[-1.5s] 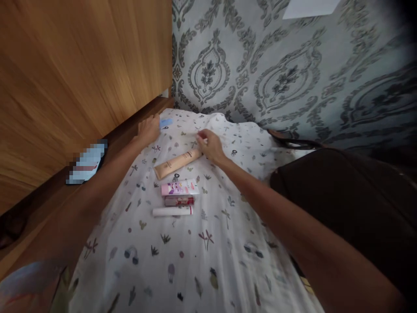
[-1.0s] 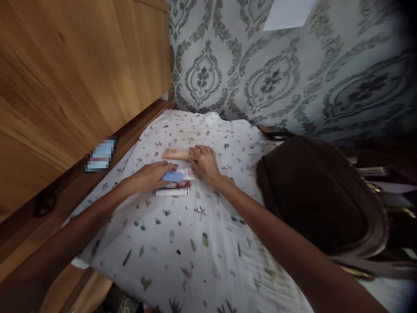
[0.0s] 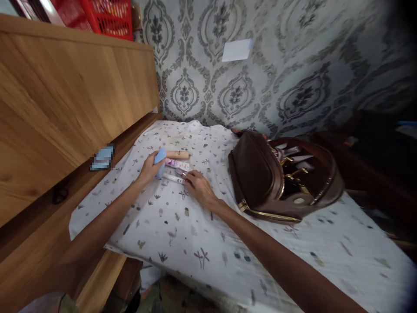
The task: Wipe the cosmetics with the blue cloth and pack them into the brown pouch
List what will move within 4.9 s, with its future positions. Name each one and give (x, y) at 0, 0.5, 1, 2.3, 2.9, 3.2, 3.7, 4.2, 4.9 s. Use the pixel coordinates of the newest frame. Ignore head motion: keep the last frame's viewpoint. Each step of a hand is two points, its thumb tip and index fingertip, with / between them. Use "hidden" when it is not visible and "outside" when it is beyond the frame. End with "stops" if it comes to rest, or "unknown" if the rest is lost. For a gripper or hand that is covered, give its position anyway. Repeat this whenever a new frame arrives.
blue cloth: (160, 161) (178, 167) (173, 162) (199, 182) (194, 184) (210, 189) (195, 185) (208, 188) (191, 183)
red lip gloss: (177, 172) (177, 172) (191, 176) (212, 182) (214, 182) (218, 184) (211, 184) (216, 188) (207, 185)
left hand: (166, 158)/(165, 154) (182, 168)/(184, 163) (178, 159)/(170, 149) (196, 177)/(202, 174) (189, 177)/(194, 176) (204, 183)/(211, 185) (190, 177)/(196, 178) (202, 183)/(209, 184) (191, 178)/(193, 178)
right hand: (186, 181)/(182, 179) (207, 180)/(208, 173) (192, 182)/(191, 179) (209, 186)/(209, 183) (211, 184)/(211, 183) (208, 187)/(211, 176) (208, 186)/(210, 180) (208, 190)/(207, 183) (210, 185)/(209, 185)

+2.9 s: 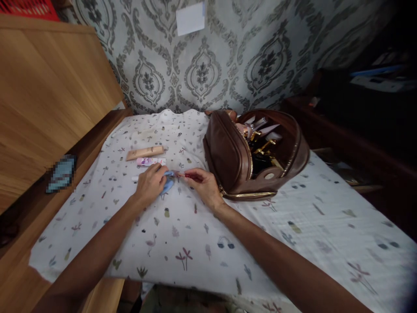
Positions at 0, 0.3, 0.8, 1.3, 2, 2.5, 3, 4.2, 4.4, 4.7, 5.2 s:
blue cloth: (169, 181) (181, 183) (169, 182) (180, 183) (163, 182) (172, 185) (174, 185) (193, 203) (203, 208) (218, 210) (217, 198)
red lip gloss: (185, 175) (189, 176) (184, 177) (189, 181) (180, 179) (187, 179) (179, 170) (227, 188) (243, 188) (361, 158) (363, 133)
left hand: (162, 174)/(167, 172) (174, 179)/(182, 179) (163, 175)/(169, 173) (173, 179)/(180, 178) (163, 176)/(165, 175) (170, 180)/(176, 179) (167, 166)/(173, 160) (200, 184)/(193, 179) (208, 185)/(204, 181) (223, 196)/(222, 205) (224, 196)/(221, 207)
right hand: (182, 178)/(184, 176) (180, 181)/(183, 169) (181, 180)/(183, 173) (181, 184)/(180, 177) (181, 180)/(181, 179) (180, 183)/(182, 169) (186, 174)/(187, 174) (236, 195)/(239, 189) (255, 198)/(258, 190) (333, 198)/(357, 179) (354, 173)/(351, 156)

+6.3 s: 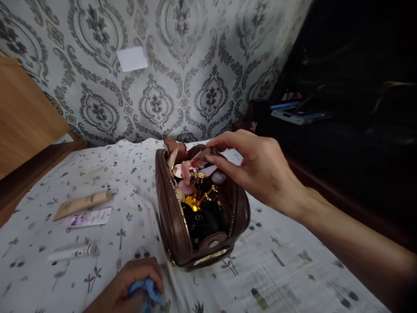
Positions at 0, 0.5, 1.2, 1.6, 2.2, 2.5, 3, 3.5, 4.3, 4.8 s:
blue cloth: (147, 292) (146, 293) outside (127, 310) (72, 271) (92, 290) (112, 273) (87, 265) outside outside
red lip gloss: (201, 156) (191, 150) hidden hidden hidden hidden hidden hidden hidden hidden
slim white cosmetic stick: (73, 253) (73, 253) (73, 253) (73, 253) (107, 250) (124, 248) (140, 245) (132, 234) (121, 247) (137, 253)
left hand: (152, 292)/(160, 299) (152, 293)/(160, 302) (149, 299)/(162, 295) (133, 290)/(145, 283) (61, 268)/(72, 262) (90, 288)/(98, 286) (110, 265)/(120, 239) (87, 248)/(102, 240) (104, 283)/(123, 263) (114, 288)/(108, 297)
right hand: (209, 155)/(206, 150) (192, 147)/(188, 144) (192, 158)/(194, 165) (105, 297)/outside (95, 287)/(94, 283) (95, 284)/(101, 269) (109, 280)/(121, 273) (124, 262)/(129, 250) (92, 308)/(113, 298) (99, 300)/(119, 259)

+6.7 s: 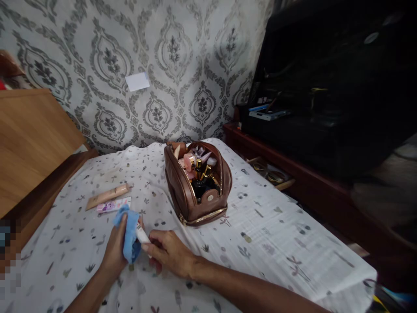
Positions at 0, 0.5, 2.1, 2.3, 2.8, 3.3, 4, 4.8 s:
blue cloth: hidden (144, 238) hidden (129, 229) (127, 232) (128, 232) (127, 218) (137, 226)
slim white cosmetic stick: (143, 237) (149, 216) (168, 187) (186, 164) (189, 160) (184, 168) stops
pink and purple patterned tube: (113, 205) (113, 205) (113, 205) (113, 205) (113, 205) (113, 205) (113, 205) (135, 207)
right hand: (141, 246)/(150, 254) (143, 237)/(143, 228) (192, 198)/(185, 188) (199, 165)/(199, 164) (193, 158)/(194, 154) (201, 150)/(199, 154) (151, 236)/(151, 243) (155, 239)/(148, 238)

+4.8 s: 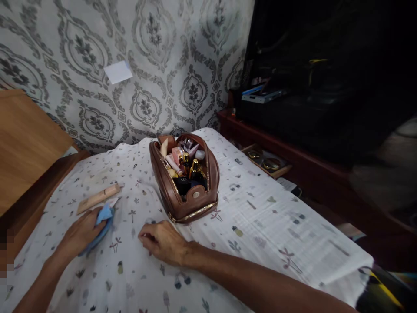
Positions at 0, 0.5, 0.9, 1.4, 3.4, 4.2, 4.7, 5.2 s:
blue cloth: (124, 229) (130, 236) (123, 221) (145, 210) hidden (122, 214) (126, 215) (128, 219)
pink and purple patterned tube: (123, 209) (139, 209) (147, 215) hidden (151, 225) (144, 227) (145, 228) (145, 234)
right hand: (143, 241)/(137, 240) (137, 226)/(136, 212) (141, 238)/(140, 214) (138, 242)/(145, 226) (143, 237)/(149, 223) (133, 237)/(141, 230) (138, 238)/(141, 230) (136, 234)/(145, 236)

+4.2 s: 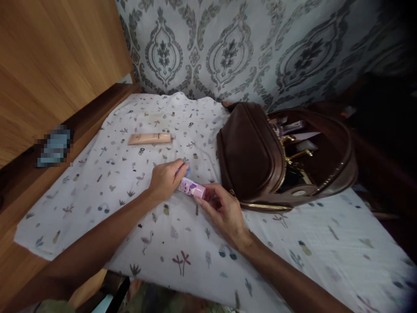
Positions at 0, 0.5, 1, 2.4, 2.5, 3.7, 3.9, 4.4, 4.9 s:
blue cloth: (183, 167) (186, 169) (188, 174) (190, 164) (191, 164) (172, 171) (181, 174) (184, 180) (182, 181)
left hand: (187, 164)/(180, 176) (188, 165)/(182, 176) (190, 168)/(183, 179) (189, 165)/(186, 171) (189, 166)/(188, 168) (170, 177)/(176, 174) (175, 179)/(186, 169) (186, 196)/(194, 184) (181, 194)/(188, 182)

